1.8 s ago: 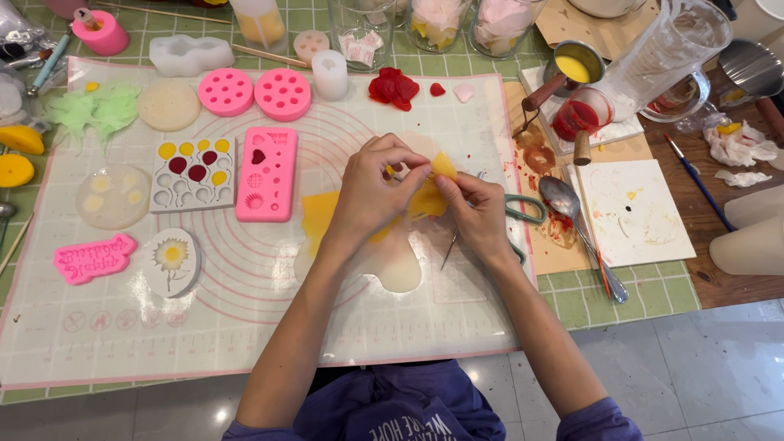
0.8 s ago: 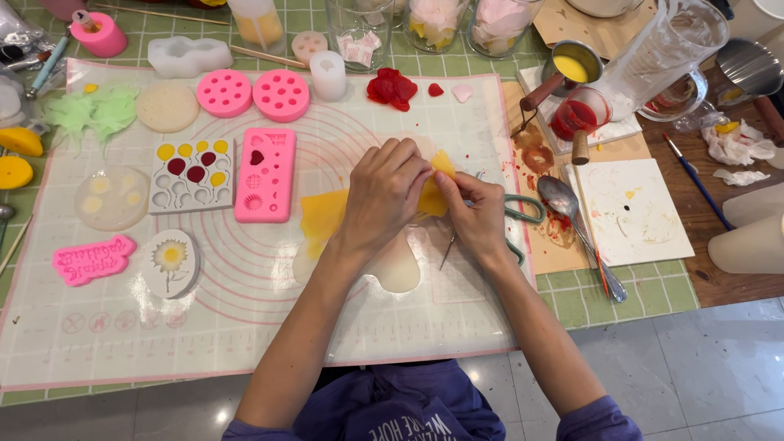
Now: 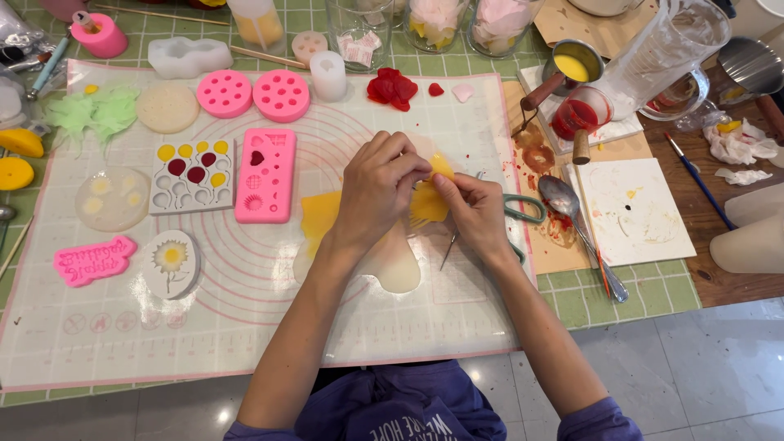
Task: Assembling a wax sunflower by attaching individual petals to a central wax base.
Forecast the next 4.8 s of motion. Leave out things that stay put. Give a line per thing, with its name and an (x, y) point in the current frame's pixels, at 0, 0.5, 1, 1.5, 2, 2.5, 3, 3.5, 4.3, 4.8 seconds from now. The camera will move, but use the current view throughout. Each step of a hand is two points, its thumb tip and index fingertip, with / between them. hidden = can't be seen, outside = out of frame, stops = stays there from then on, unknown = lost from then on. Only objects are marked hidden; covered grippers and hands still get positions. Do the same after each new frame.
left hand: (424, 174)/(423, 169) (425, 168)/(421, 166) (430, 169)/(425, 164) (418, 157)/(418, 156) (420, 164)/(419, 161) (429, 173)/(423, 167) (435, 176)/(426, 172) (427, 166)/(431, 163) (425, 178)/(424, 172) (424, 175)/(424, 170)
right hand: (439, 179)/(429, 180) (440, 179)/(429, 181) (443, 177)/(433, 175) (445, 176)/(433, 175) (443, 178)/(431, 173) (444, 179)/(436, 162) (449, 173)/(445, 171) stops

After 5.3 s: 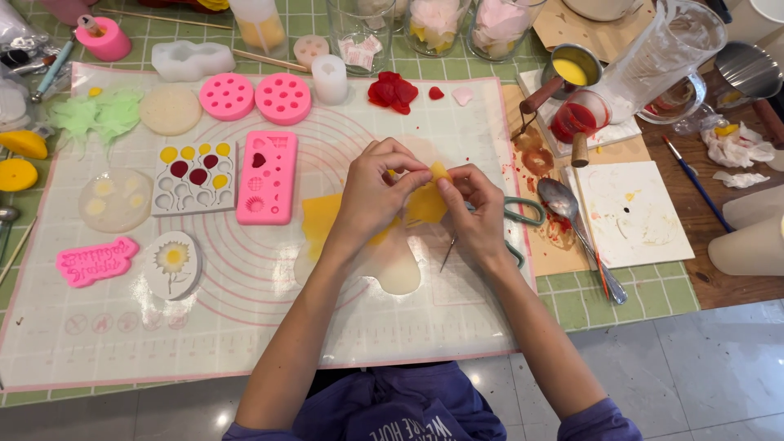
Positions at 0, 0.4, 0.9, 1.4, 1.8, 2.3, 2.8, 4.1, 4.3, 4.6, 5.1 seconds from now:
fringed yellow wax petal strip: (428, 198) (426, 198) (426, 197) (487, 165) (493, 175) (490, 189) (486, 202) (586, 252) (595, 246) (606, 235) (594, 191)
left hand: (428, 175)/(427, 171) (426, 170)/(427, 169) (421, 178)/(421, 175) (391, 152)/(397, 170) (479, 193)/(475, 188) (477, 194)/(483, 189) (481, 219)/(479, 215) (534, 254)/(570, 249) (550, 245)/(586, 246) (578, 239)/(608, 232) (610, 205)/(613, 182)
right hand: (443, 180)/(444, 178) (443, 180)/(439, 177) (438, 182)/(442, 176) (527, 162)/(511, 174) (526, 180)/(515, 180) (517, 188)/(497, 188) (504, 205)/(490, 199) (606, 260)/(590, 239) (611, 256)/(598, 244) (640, 252)/(613, 234) (617, 201)/(597, 192)

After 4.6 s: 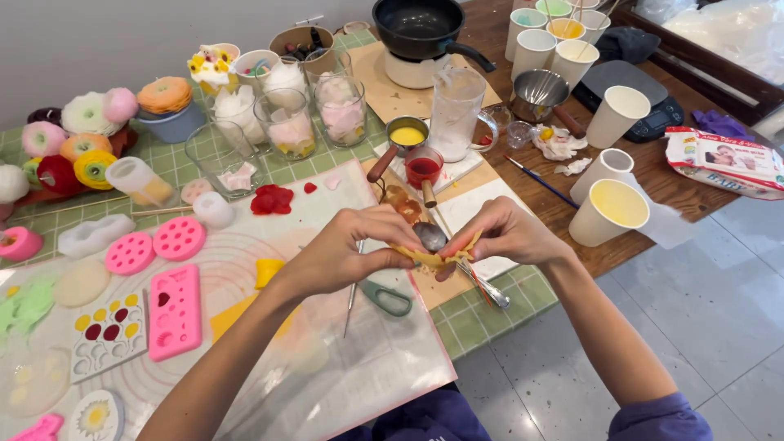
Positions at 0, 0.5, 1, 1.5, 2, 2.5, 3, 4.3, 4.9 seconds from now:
fringed yellow wax petal strip: (434, 257) (420, 225) (421, 255) (420, 270) (416, 264) (414, 260) (411, 258) (417, 270) (432, 220)
left hand: (407, 269)/(423, 256) (422, 234)/(421, 216) (423, 219)/(428, 214) (421, 225)/(425, 228) (420, 217)/(420, 228) (417, 232)/(418, 230) (415, 231)/(415, 227) (422, 228)/(418, 234) (431, 215)/(430, 207)
right hand: (469, 261)/(450, 253) (449, 226)/(435, 223) (431, 244)/(424, 241) (427, 256)/(422, 258) (426, 253)/(420, 252) (425, 243)/(417, 242) (427, 236)/(416, 241) (429, 250)/(421, 259) (451, 208)/(438, 211)

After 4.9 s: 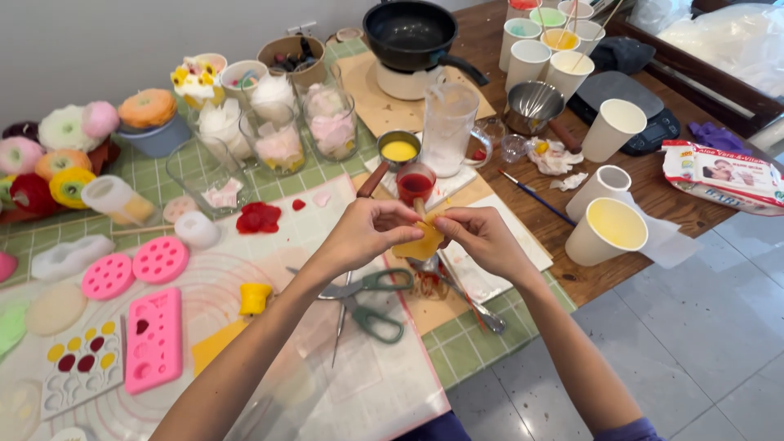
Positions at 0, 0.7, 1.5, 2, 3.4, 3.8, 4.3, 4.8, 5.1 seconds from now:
fringed yellow wax petal strip: (420, 239) (391, 32) (398, 36) (402, 60) (405, 49) (417, 56) (331, 48) (266, 219) (250, 251)
left hand: (418, 235)/(419, 226) (386, 29)/(382, 25) (387, 24)/(392, 28) (390, 45)/(390, 45) (395, 43)/(400, 45) (413, 54)/(415, 48) (325, 36)/(326, 38) (251, 219)/(257, 211) (236, 257)/(238, 248)
right hand: (440, 226)/(427, 228) (486, 187)/(474, 176) (495, 211)/(482, 205) (496, 223)/(483, 220) (496, 220)/(482, 215) (491, 213)/(478, 209) (480, 192)/(473, 186) (310, 273)/(304, 262) (271, 300)/(304, 284)

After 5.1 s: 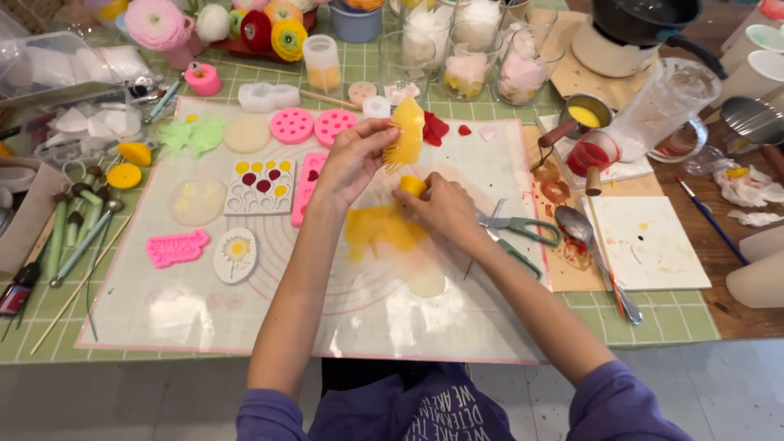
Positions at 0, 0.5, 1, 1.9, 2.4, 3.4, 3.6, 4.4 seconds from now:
fringed yellow wax petal strip: (405, 134) (397, 199) (412, 220) (419, 213) (435, 211) (457, 249) (464, 259) (464, 256)
yellow cylindrical wax base: (412, 187) (407, 224) (396, 258) (391, 245) (419, 212) (422, 232) (420, 238) (430, 232)
left hand: (390, 133)/(393, 126) (385, 198)/(387, 176) (404, 219)/(404, 178) (417, 214)/(409, 171) (434, 232)/(418, 202) (448, 255)/(418, 229) (450, 264)/(422, 233) (442, 257)/(433, 209)
right hand: (398, 194)/(428, 192) (421, 214)/(409, 202) (463, 198)/(398, 214) (439, 210)/(409, 202) (466, 210)/(448, 173) (493, 254)/(464, 187) (496, 255)/(468, 199) (477, 220)/(472, 188)

